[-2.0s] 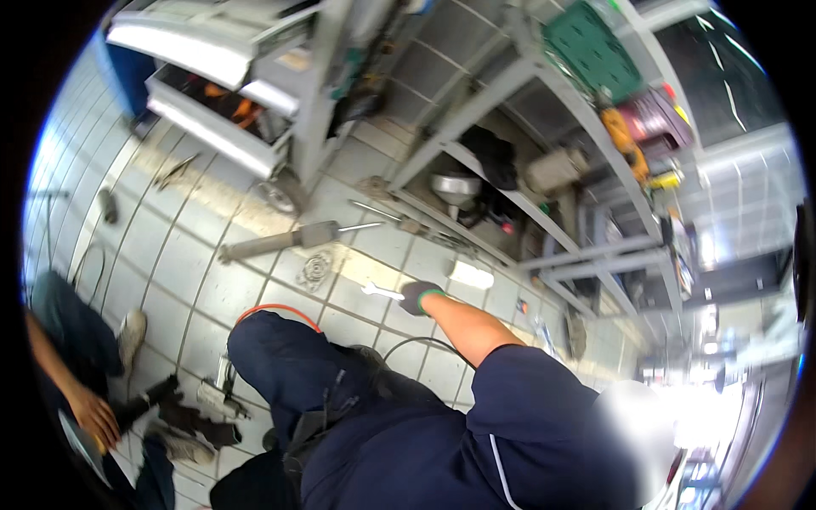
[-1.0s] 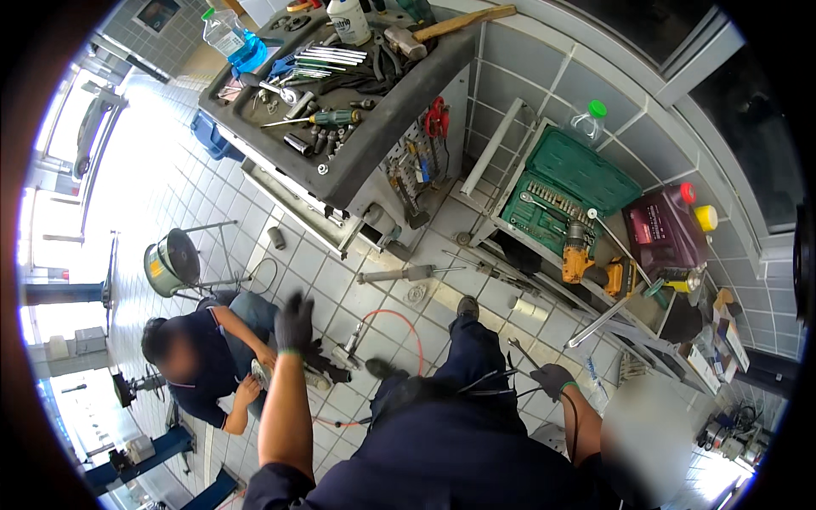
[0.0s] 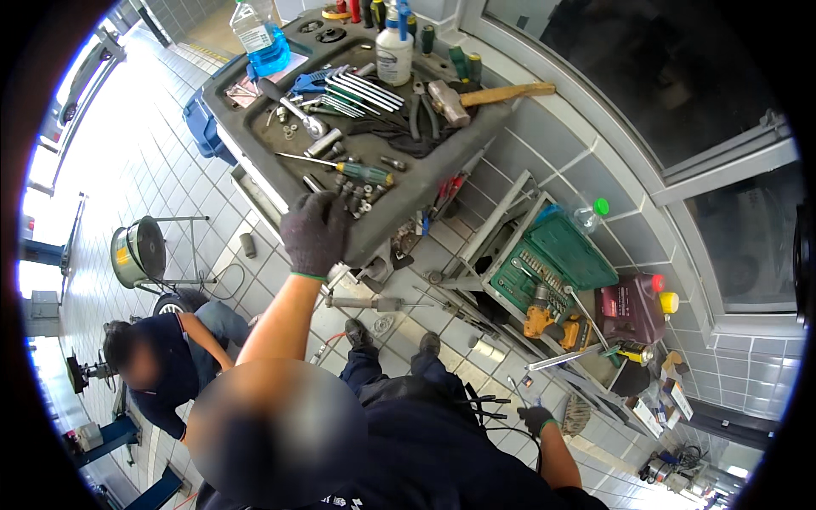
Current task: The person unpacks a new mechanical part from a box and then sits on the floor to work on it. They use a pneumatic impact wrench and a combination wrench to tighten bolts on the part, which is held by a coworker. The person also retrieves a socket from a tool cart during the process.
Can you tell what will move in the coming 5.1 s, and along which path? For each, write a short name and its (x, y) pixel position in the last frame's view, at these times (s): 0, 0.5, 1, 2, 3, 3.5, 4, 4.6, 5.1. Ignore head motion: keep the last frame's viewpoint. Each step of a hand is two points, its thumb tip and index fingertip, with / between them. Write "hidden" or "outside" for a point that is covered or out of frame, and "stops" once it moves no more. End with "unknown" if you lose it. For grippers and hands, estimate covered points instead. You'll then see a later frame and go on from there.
silver combination wrench: (519, 395) (507, 390) (395, 204) (370, 195) (428, 267) (367, 392) (359, 417) (353, 421) (349, 432)
left hand: (341, 203)/(334, 197) (342, 208)/(335, 200) (294, 380)/(289, 375) (326, 437)/(318, 438) (256, 422)/(242, 420) (237, 434)/(226, 427) (237, 427)/(221, 418) (235, 427)/(226, 420) (243, 433)/(239, 426)
right hand: (517, 410)/(521, 422) (507, 402)/(516, 397) (445, 217)/(437, 186) (400, 182)/(392, 165) (470, 312)/(467, 319) (390, 417)/(394, 420) (380, 446)/(387, 446) (376, 456)/(383, 448) (369, 459)/(379, 463)

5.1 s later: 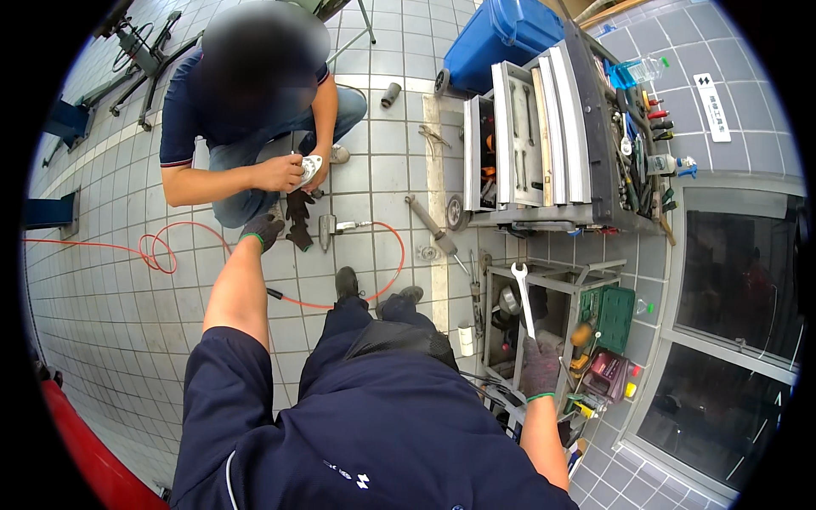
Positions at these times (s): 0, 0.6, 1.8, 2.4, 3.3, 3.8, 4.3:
silver combination wrench: (527, 306) (513, 318) (514, 300) (510, 285) (408, 236) (346, 176) (334, 160)
left hand: (283, 226)/(273, 215) (292, 230)/(278, 217) (289, 272)/(272, 260) (307, 304)/(300, 303) (307, 275)/(297, 271) (290, 240)/(279, 229) (312, 171)/(292, 167)
right hand: (530, 338)/(526, 346) (516, 349)/(513, 355) (520, 327)/(518, 332) (514, 310)/(514, 311) (421, 250)/(417, 244) (357, 185)/(356, 178) (344, 167)/(345, 151)

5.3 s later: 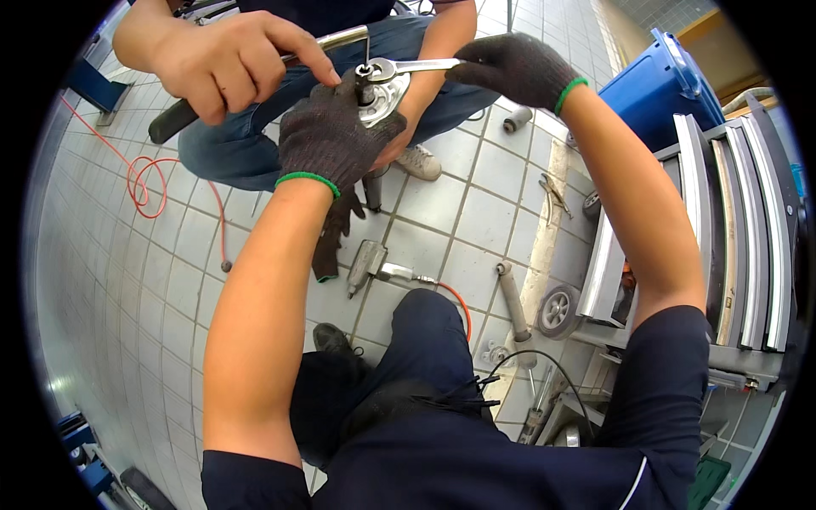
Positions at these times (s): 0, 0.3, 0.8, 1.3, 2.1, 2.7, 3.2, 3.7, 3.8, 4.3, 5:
silver combination wrench: (436, 65) (433, 105) (378, 179) (369, 177) (424, 42) (427, 63) (389, 174) (410, 180) (434, 170) (421, 20) (363, 23)
left hand: (398, 116)/(359, 87) (397, 121)/(357, 85) (392, 125)/(347, 91) (394, 122)/(345, 93) (388, 120)/(350, 93) (395, 122)/(352, 102) (400, 115)/(351, 93) (376, 113)/(341, 96) (375, 110)/(342, 95) (385, 112)/(351, 89) (398, 107)/(368, 77)
right hand: (450, 78)/(460, 63) (455, 137)/(446, 116) (368, 212)/(353, 182) (350, 185)/(332, 189) (443, 39)/(441, 31) (444, 68)/(451, 55) (360, 232)/(357, 216) (410, 223)/(401, 211) (449, 192)/(445, 192) (446, 13)/(462, 2) (342, 10)/(364, 1)

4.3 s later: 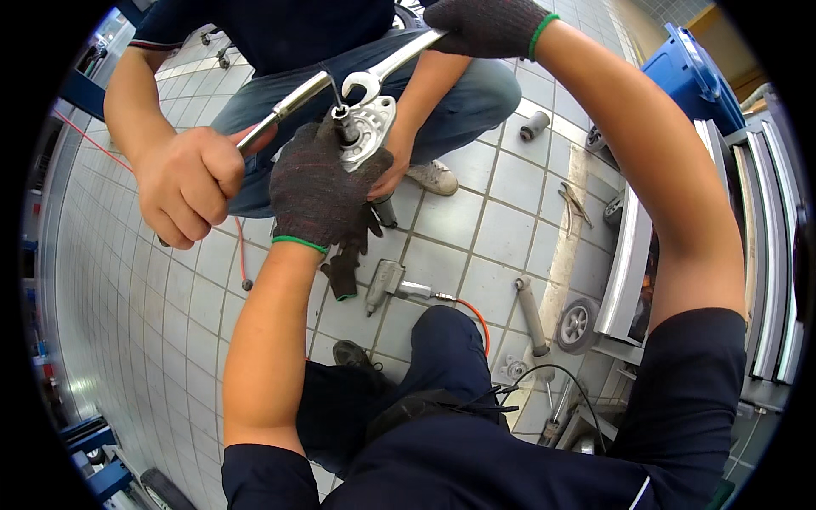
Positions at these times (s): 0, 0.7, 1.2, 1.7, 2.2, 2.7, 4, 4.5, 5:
silver combination wrench: (414, 46) (354, 53) (358, 49) (377, 47) (382, 54) (436, 78) (327, 93) (317, 107) (313, 111)
left hand: (383, 155)/(347, 130) (395, 151)/(362, 118) (394, 133)/(372, 124) (400, 121)/(385, 124) (392, 126)/(381, 121) (387, 130)/(375, 124) (396, 129)/(388, 119) (343, 125)/(336, 117) (325, 86)/(323, 80)
right hand: (440, 35)/(457, 20) (329, 41)/(352, 27) (336, 28)/(358, 15) (346, 37)/(369, 18) (350, 44)/(376, 27) (445, 84)/(462, 64) (239, 147)/(245, 142) (235, 158)/(242, 133) (375, 46)/(340, 21)

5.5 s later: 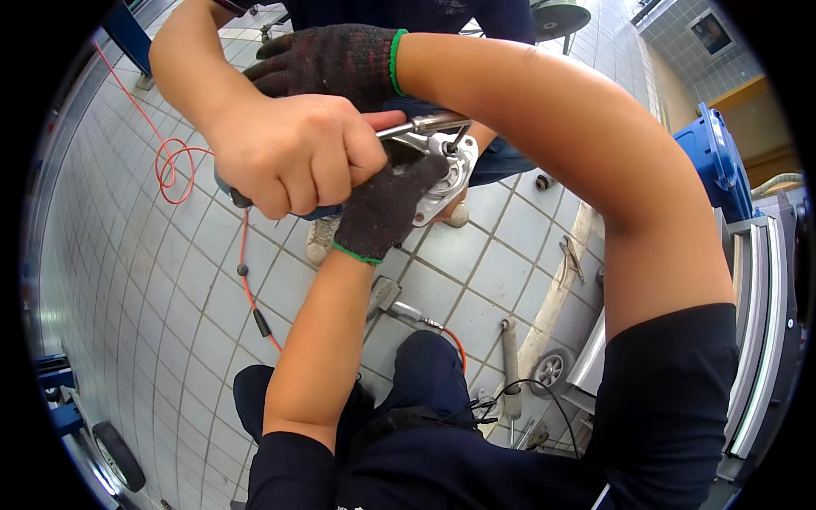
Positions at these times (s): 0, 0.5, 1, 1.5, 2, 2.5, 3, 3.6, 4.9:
silver combination wrench: (389, 133) (453, 94) (485, 238) (335, 165) (316, 167) (349, 142) (417, 103) (414, 98) (518, 260)
left hand: (443, 158)/(436, 145) (453, 193)/(437, 154) (440, 188)/(424, 144) (438, 188)/(429, 156) (330, 158)/(336, 144) (375, 146)/(377, 131) (300, 94)/(282, 74) (380, 145)/(343, 106) (458, 225)/(458, 193)
right hand: (301, 112)/(273, 107) (438, 86)/(456, 66) (493, 290)/(493, 277) (247, 242)/(258, 207) (304, 213)/(304, 198) (434, 164)/(421, 149) (458, 123)/(451, 72) (409, 79)/(399, 71) (530, 305)/(524, 309)

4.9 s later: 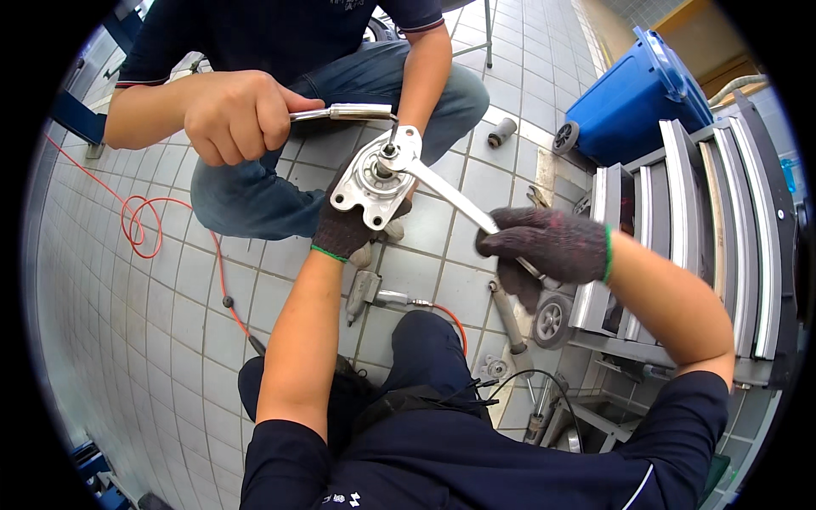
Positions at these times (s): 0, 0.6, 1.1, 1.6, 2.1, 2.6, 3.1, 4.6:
silver combination wrench: (468, 208) (296, 236) (281, 209) (313, 109) (416, 93) (419, 86) (488, 145) (334, 164)
left hand: (408, 194)/(401, 164) (302, 250)/(292, 221) (270, 232)/(257, 205) (298, 134)/(291, 114) (288, 172)/(281, 151) (295, 177)/(289, 157) (397, 173)/(394, 154) (222, 154)/(224, 144)
right hand: (492, 248)/(489, 255) (271, 271)/(263, 254) (340, 235)/(328, 211) (391, 149)/(380, 126) (394, 152)/(410, 113) (431, 75)/(436, 57) (518, 157)/(526, 142) (394, 293)/(396, 275)

